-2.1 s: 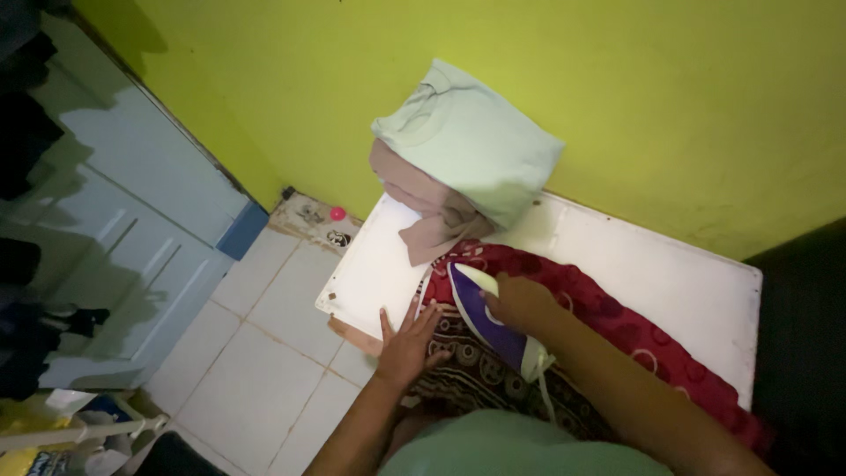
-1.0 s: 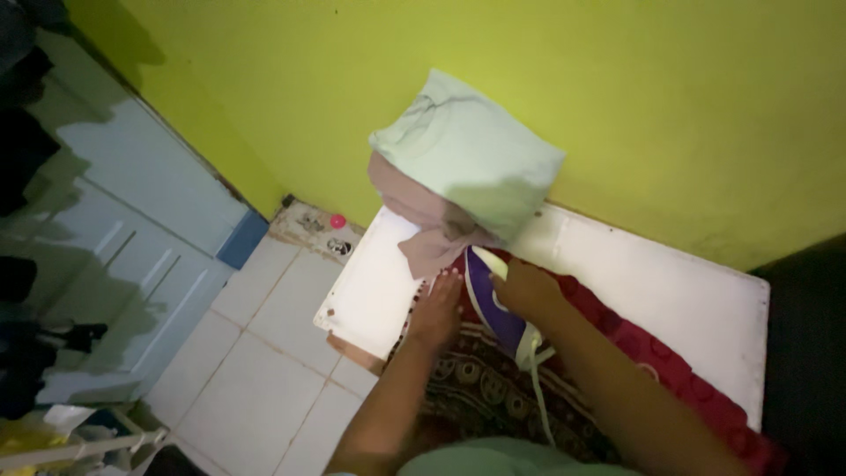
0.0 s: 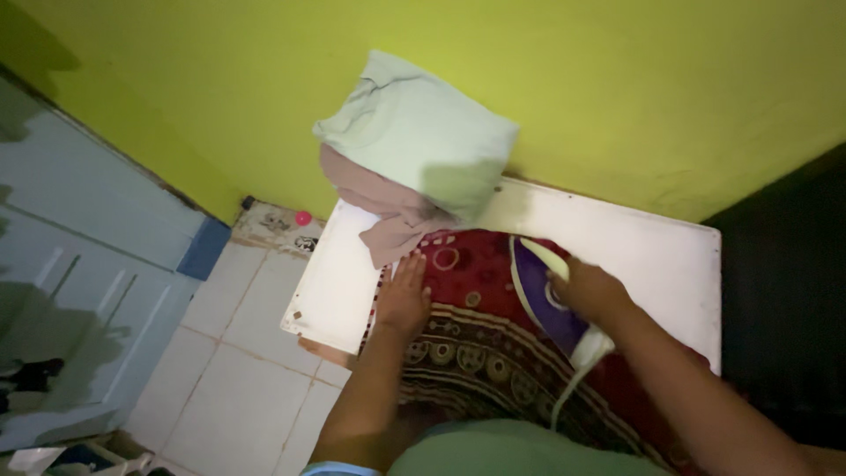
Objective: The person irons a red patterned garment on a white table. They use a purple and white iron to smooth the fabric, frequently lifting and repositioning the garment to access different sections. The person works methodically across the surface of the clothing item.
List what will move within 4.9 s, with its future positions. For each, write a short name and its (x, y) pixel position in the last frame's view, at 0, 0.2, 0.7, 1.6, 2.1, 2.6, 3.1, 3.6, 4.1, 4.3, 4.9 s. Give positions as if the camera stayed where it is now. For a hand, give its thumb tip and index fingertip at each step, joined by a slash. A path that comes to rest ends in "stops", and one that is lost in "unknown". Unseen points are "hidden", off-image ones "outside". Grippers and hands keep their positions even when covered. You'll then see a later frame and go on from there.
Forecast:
purple and white iron: (551, 300) (559, 295) (592, 313) (546, 380) (572, 360) (588, 346) (608, 308) (724, 267) (749, 282) (749, 286) (765, 293)
red patterned garment: (509, 337) (510, 337) (516, 332) (518, 327) (506, 340) (508, 342) (514, 338) (536, 348) stops
left hand: (428, 290)/(421, 256) (427, 290)/(420, 256) (426, 290)/(419, 257) (427, 289)/(420, 253) (424, 289)/(418, 256) (424, 288)/(419, 255) (427, 288)/(419, 254) (429, 288)/(423, 253) (428, 290)/(424, 256) (429, 289)/(425, 255) (429, 288)/(427, 274)
right hand: (548, 275)/(568, 273) (556, 270)/(575, 267) (588, 292)/(604, 296) (543, 377)/(554, 358) (568, 344)/(583, 339) (585, 325)/(605, 325) (604, 282)/(627, 280) (724, 293)/(742, 280) (726, 313)/(752, 313) (727, 316)/(753, 316) (728, 331)/(776, 327)

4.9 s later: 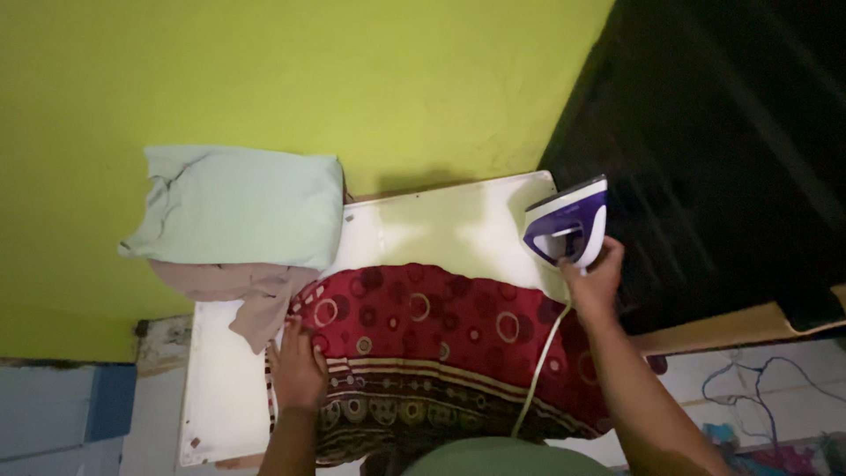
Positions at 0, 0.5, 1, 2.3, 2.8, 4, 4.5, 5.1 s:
purple and white iron: (568, 225) (545, 243) stops
red patterned garment: (436, 350) (447, 354) (324, 412) (368, 337) (350, 337) (256, 263) (312, 321) (348, 347)
left hand: (315, 345)/(308, 332) (300, 343)/(298, 337) (53, 430)/(10, 434) (263, 197)/(266, 198) (382, 381)/(381, 318) (147, 293)/(139, 246) (262, 349)/(270, 313) (345, 363)/(327, 286)
right hand: (568, 263)/(598, 244) (537, 359)/(556, 344) (557, 354)/(570, 337) (418, 286)/(404, 287) (398, 362)/(391, 320) (464, 229)/(466, 207) (471, 315)/(462, 308) (459, 281)/(425, 256)

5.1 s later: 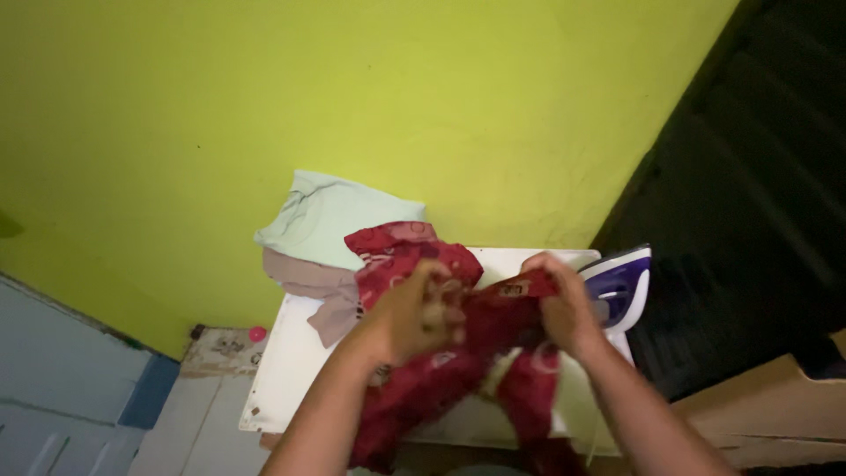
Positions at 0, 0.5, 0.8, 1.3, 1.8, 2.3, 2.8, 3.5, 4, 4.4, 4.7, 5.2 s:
red patterned garment: (449, 337) (507, 346) (433, 175) (393, 259) (390, 298) (390, 302) (404, 279) (373, 286) (374, 297) (368, 295) (376, 295) (379, 296)
left hand: (451, 344)/(444, 284) (424, 316)/(426, 303) (328, 59)/outside (345, 313)/(328, 272) (392, 330)/(398, 316) (496, 331)/(498, 326) (388, 246)/(393, 233) (432, 308)/(425, 285) (414, 426)/(415, 426) (422, 335)/(420, 308) (396, 269)/(393, 269) (444, 343)/(446, 319)
right hand: (545, 304)/(521, 278) (626, 282)/(625, 254) (639, 230)/(650, 216) (545, 320)/(557, 297) (575, 376)/(555, 346) (620, 401)/(630, 385) (616, 404)/(618, 395) (568, 399)/(565, 372) (557, 372)/(544, 347) (587, 410)/(584, 390) (607, 421)/(606, 409) (591, 377)/(605, 359)

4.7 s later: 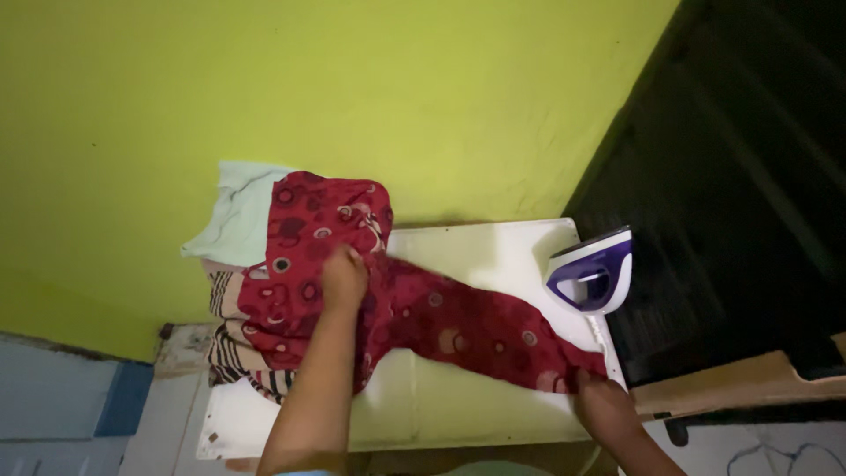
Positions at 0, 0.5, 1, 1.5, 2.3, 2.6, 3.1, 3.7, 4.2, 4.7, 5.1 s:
purple and white iron: (592, 272) (592, 272) (574, 254) (470, 267) (372, 325) (378, 321) (445, 330) (387, 343) (404, 329) (463, 328) (475, 317)
red patterned garment: (337, 284) (340, 286) (333, 286) (318, 281) (327, 292) (323, 289) (322, 288) (322, 291) (315, 291) stops
left hand: (357, 255)/(354, 254) (414, 328)/(414, 303) (400, 342)/(393, 296) (390, 318)/(388, 297) (387, 344)/(377, 287) (385, 355)/(382, 287) (386, 352)/(378, 290) (394, 330)/(379, 290) (407, 345)/(405, 304) stops
right hand: (581, 392)/(580, 380) (564, 351)/(577, 333) (584, 284)/(600, 278) (530, 265)/(531, 258) (409, 309)/(408, 308) (412, 301)/(420, 294) (479, 308)/(493, 298) (430, 321)/(440, 315) (441, 307)/(455, 307) (491, 305)/(509, 304) (507, 294)/(527, 298)

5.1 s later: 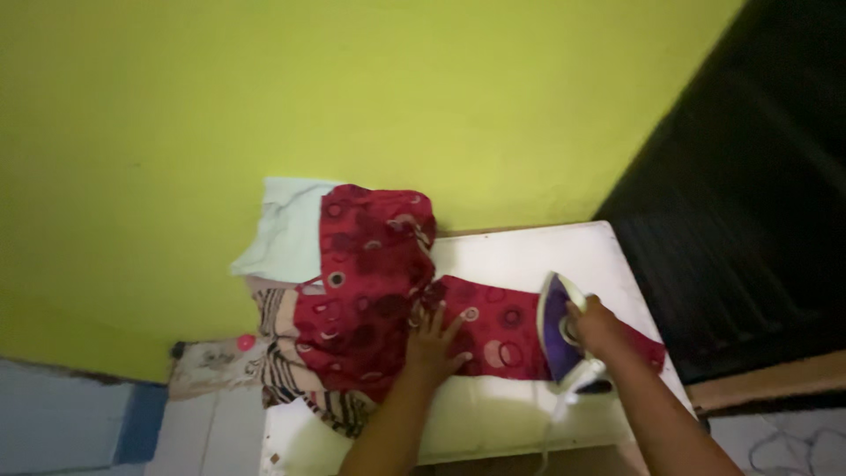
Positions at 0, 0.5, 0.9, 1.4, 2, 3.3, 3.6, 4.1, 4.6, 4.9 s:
purple and white iron: (567, 332) (586, 338) (601, 335) (612, 342) (601, 355) (620, 357) (631, 373) (667, 346) (683, 322) (677, 318)
red patterned garment: (373, 304) (374, 302) (374, 304) (372, 300) (375, 302) (367, 304) (371, 308) (392, 315) (406, 325) (404, 326)
left hand: (468, 360)/(462, 315) (467, 358)/(459, 314) (468, 359)/(459, 315) (469, 358)/(460, 314) (470, 363)/(461, 318) (464, 363)/(455, 316) (467, 365)/(459, 318) (495, 399)/(495, 386) (477, 433)/(474, 414) (479, 435)/(476, 417)
right hand: (568, 304)/(587, 306) (588, 308)/(605, 313) (607, 308)/(624, 311) (621, 315)/(631, 321) (600, 322)/(612, 325) (621, 324)/(638, 327) (624, 335)/(642, 338) (669, 358)/(669, 336) (673, 337)/(691, 327) (670, 334)/(688, 327)

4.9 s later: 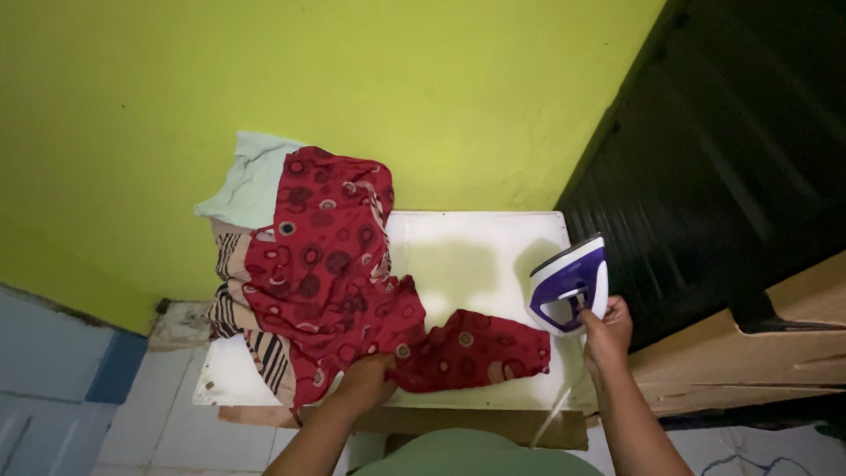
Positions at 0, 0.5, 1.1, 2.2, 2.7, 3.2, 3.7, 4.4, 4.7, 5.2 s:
purple and white iron: (570, 284) (571, 287) (562, 295) (537, 260) (537, 260) (537, 260) (541, 276) (389, 262) (254, 341) (239, 343)
red patterned garment: (337, 278) (336, 280) (332, 281) (339, 196) (320, 238) (323, 270) (329, 272) (319, 278) (300, 274) (309, 278)
left hand: (393, 384)/(394, 369) (391, 386)/(396, 368) (388, 383)/(393, 371) (269, 118)/(273, 115) (305, 313)/(299, 306) (273, 357)/(268, 353) (286, 354)/(279, 347) (294, 355)/(274, 332) (304, 371)/(275, 331) (315, 374)/(282, 330)
right hand: (582, 310)/(598, 304) (583, 312)/(599, 308) (571, 336)/(605, 313) (492, 239)/(487, 221) (478, 305)/(478, 304) (523, 355)/(518, 333) (559, 318)/(576, 305) (489, 267)/(505, 259) (353, 324)/(385, 302) (337, 342)/(360, 320)

